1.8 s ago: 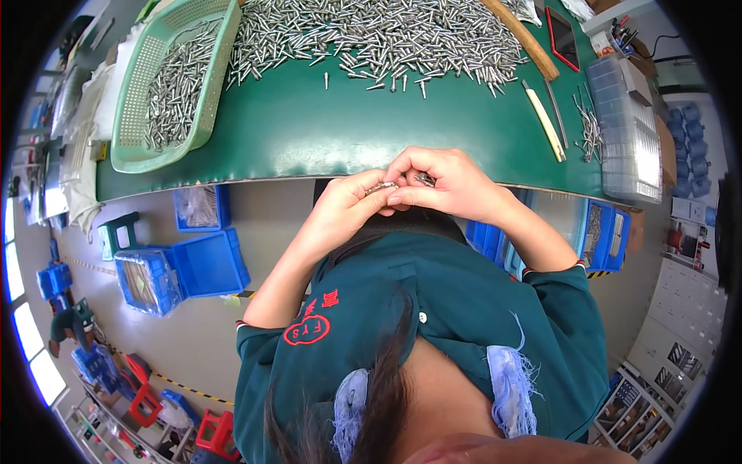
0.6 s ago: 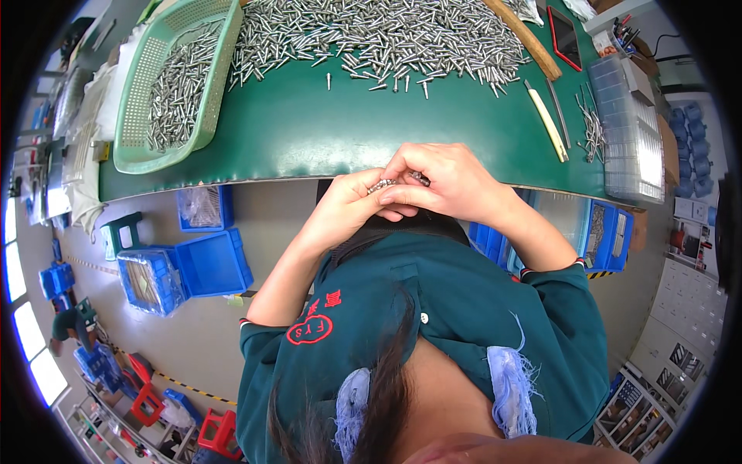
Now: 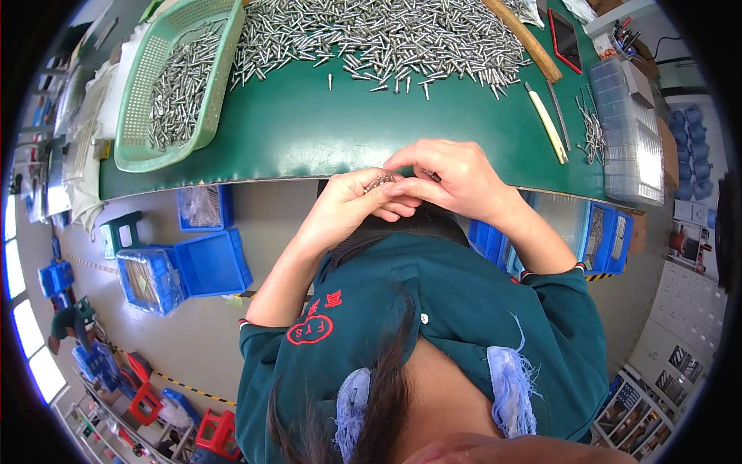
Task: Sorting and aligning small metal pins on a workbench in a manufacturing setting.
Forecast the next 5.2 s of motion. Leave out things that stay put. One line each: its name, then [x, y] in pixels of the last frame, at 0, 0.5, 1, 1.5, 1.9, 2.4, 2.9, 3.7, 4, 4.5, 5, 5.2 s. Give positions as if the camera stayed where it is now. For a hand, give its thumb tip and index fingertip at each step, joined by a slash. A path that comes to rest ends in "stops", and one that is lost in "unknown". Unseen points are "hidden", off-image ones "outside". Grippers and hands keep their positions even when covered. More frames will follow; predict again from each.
bunch of small metal pins: [385, 181] [385, 177] [400, 177] [408, 160] [411, 160] [420, 164] [344, 57] hidden hidden hidden hidden hidden
left hand: [393, 181]/[407, 185] [392, 179]/[406, 192] [400, 184]/[413, 195] [410, 183]/[417, 188] [413, 185]/[418, 191] [425, 186]/[425, 199] [353, 130]/[365, 140] [373, 109]/[345, 60] [401, 132]/[389, 85] [380, 144]/[382, 129] [362, 127]/[376, 105] [355, 121]/[368, 106]
right hand: [398, 183]/[395, 165] [404, 175]/[397, 166] [391, 187]/[391, 175] [399, 128]/[399, 156] [404, 129]/[408, 163] [393, 142]/[391, 162] [323, 23]/[311, 38] [415, 145]/[430, 85] [394, 150]/[404, 90] [405, 142]/[404, 124] [387, 156]/[384, 141] [398, 155]/[395, 141]

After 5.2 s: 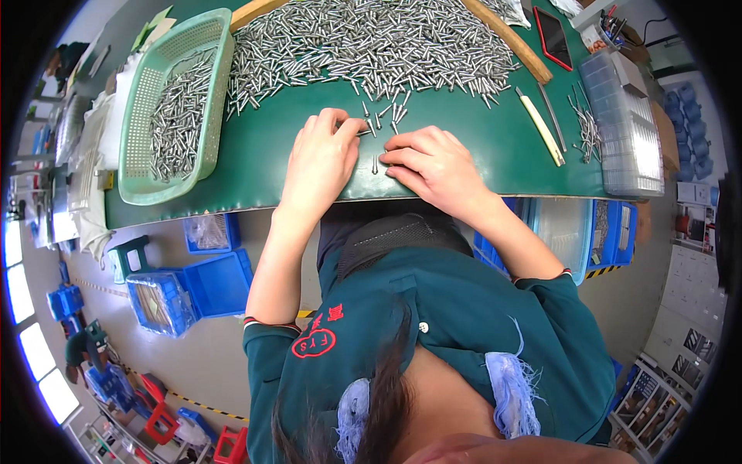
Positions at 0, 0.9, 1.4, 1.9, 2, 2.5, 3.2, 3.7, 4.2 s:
bunch of small metal pins: hidden [378, 166] [380, 173] [374, 175] [375, 176] [377, 170] [382, 199] stops
left hand: [350, 142]/[361, 126] [366, 176]/[368, 157] [354, 181]/[354, 170] [351, 162]/[345, 153] [354, 168]/[343, 164] [357, 186]/[357, 176] [381, 197]/[403, 204] [390, 195]/[408, 203] [397, 194]/[417, 207]
right hand: [395, 173]/[391, 160] [393, 174]/[391, 156] [385, 181]/[381, 167] [382, 180]/[382, 168] [384, 182]/[383, 169] [386, 186]/[378, 155] [391, 206]/[383, 190] [399, 221]/[389, 195] [403, 213]/[390, 194]

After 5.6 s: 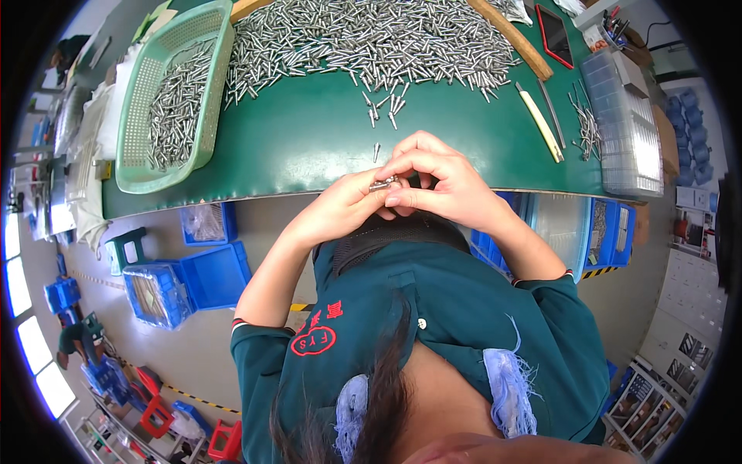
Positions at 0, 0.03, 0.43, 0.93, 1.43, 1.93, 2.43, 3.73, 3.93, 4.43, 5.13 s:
bunch of small metal pins: [384, 183] [384, 183] [383, 189] [424, 150] hidden hidden hidden hidden hidden hidden hidden
left hand: [396, 188]/[411, 190] [396, 189]/[410, 189] [401, 194]/[409, 188] [371, 169]/[372, 159] [367, 150]/[368, 143] [363, 125]/[360, 118] [388, 154]/[381, 143] [378, 163]/[376, 153] [373, 164]/[369, 153] [376, 154]/[377, 139] [357, 167]/[362, 154]
right hand: [394, 197]/[381, 176] [394, 197]/[381, 176] [396, 189]/[390, 178] [429, 127]/[415, 134] [393, 164]/[393, 145] [392, 144]/[397, 126] outside [399, 143]/[405, 139] [400, 148]/[404, 143] [408, 161]/[410, 154] [383, 172]/[398, 160]

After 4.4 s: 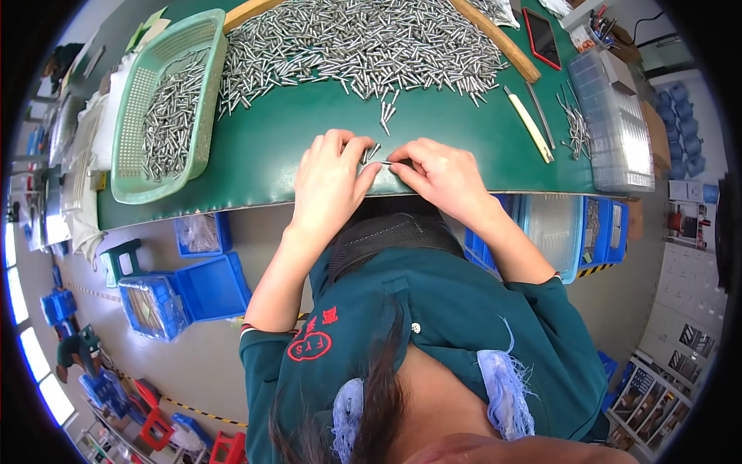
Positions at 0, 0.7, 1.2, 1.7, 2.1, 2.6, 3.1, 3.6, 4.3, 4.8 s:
bunch of small metal pins: [373, 155] [368, 168] [361, 173] [364, 170] [372, 188] [390, 199] [384, 206] [377, 196] [372, 197] [393, 171]
left hand: [368, 162]/[369, 148] [350, 175]/[355, 162] [336, 182]/[344, 171] [338, 191]/[344, 179] [356, 199]/[382, 207] [391, 199]/[409, 211] [388, 209]/[402, 207] [382, 199]/[397, 203] [379, 200]/[395, 204] [386, 204]/[398, 203]
right hand: [400, 168]/[402, 161] [376, 180]/[390, 168] [380, 185]/[389, 171] [353, 188]/[359, 154] [366, 197]/[373, 179] [390, 217]/[382, 186] [398, 214]/[397, 197] [398, 197]/[399, 190] [417, 95]/[402, 111] [380, 192]/[377, 190]

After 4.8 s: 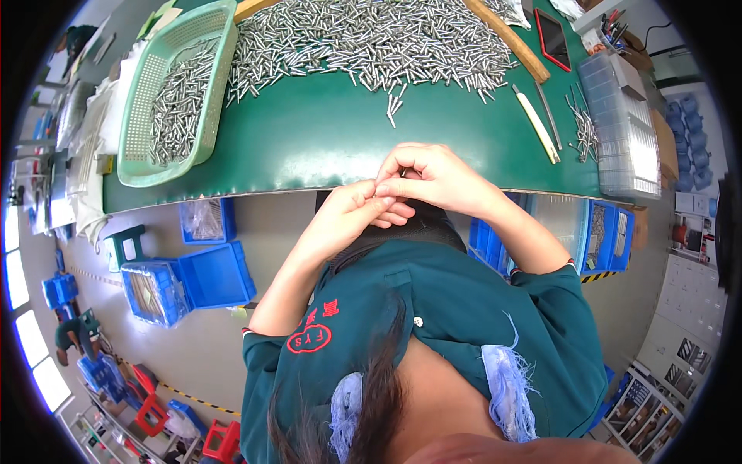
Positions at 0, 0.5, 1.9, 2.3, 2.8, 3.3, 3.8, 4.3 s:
bunch of small metal pins: [399, 162] [422, 136] hidden hidden hidden hidden hidden hidden
bunch of small metal pins: hidden hidden [378, 144] [370, 159] [378, 160] [375, 156] [373, 159] [370, 164]
left hand: [389, 195]/[402, 196] [381, 200]/[394, 187] [380, 158]/[371, 137] [367, 188]/[368, 165] [363, 185]/[368, 167] [370, 178]/[377, 164] [369, 181]/[374, 165] [354, 182]/[361, 170]
right hand: [384, 183]/[382, 181] [419, 116]/[409, 130] [393, 147]/[395, 141] [439, 108]/[416, 115] [381, 174]/[383, 149] [412, 129]/[415, 121] [515, 7]/[494, 9] [379, 178]/[386, 156]

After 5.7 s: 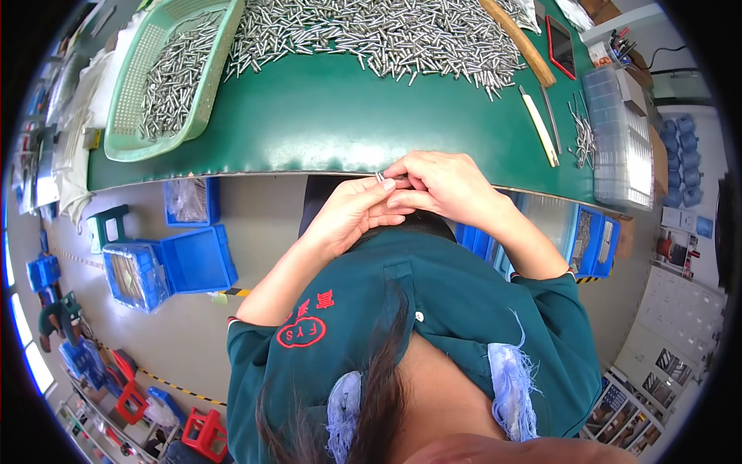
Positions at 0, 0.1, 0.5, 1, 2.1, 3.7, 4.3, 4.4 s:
bunch of small metal pins: [380, 177] [382, 177] [386, 182] [370, 162] [401, 162] hidden hidden hidden
small metal pin: hidden hidden hidden hidden hidden [374, 117] [392, 115] [393, 116]
left hand: [386, 178]/[405, 187] [387, 178]/[403, 189] [391, 183]/[405, 186] [378, 161]/[398, 161] [394, 186]/[394, 179] [363, 127]/[364, 112] [376, 142]/[378, 122] [376, 142]/[377, 122]
right hand: [395, 200]/[391, 171] [398, 195]/[395, 176] [409, 181]/[408, 173] [399, 165]/[393, 153] [400, 137]/[397, 165] [379, 125]/[392, 108] [399, 127]/[404, 106] [404, 126]/[408, 107]

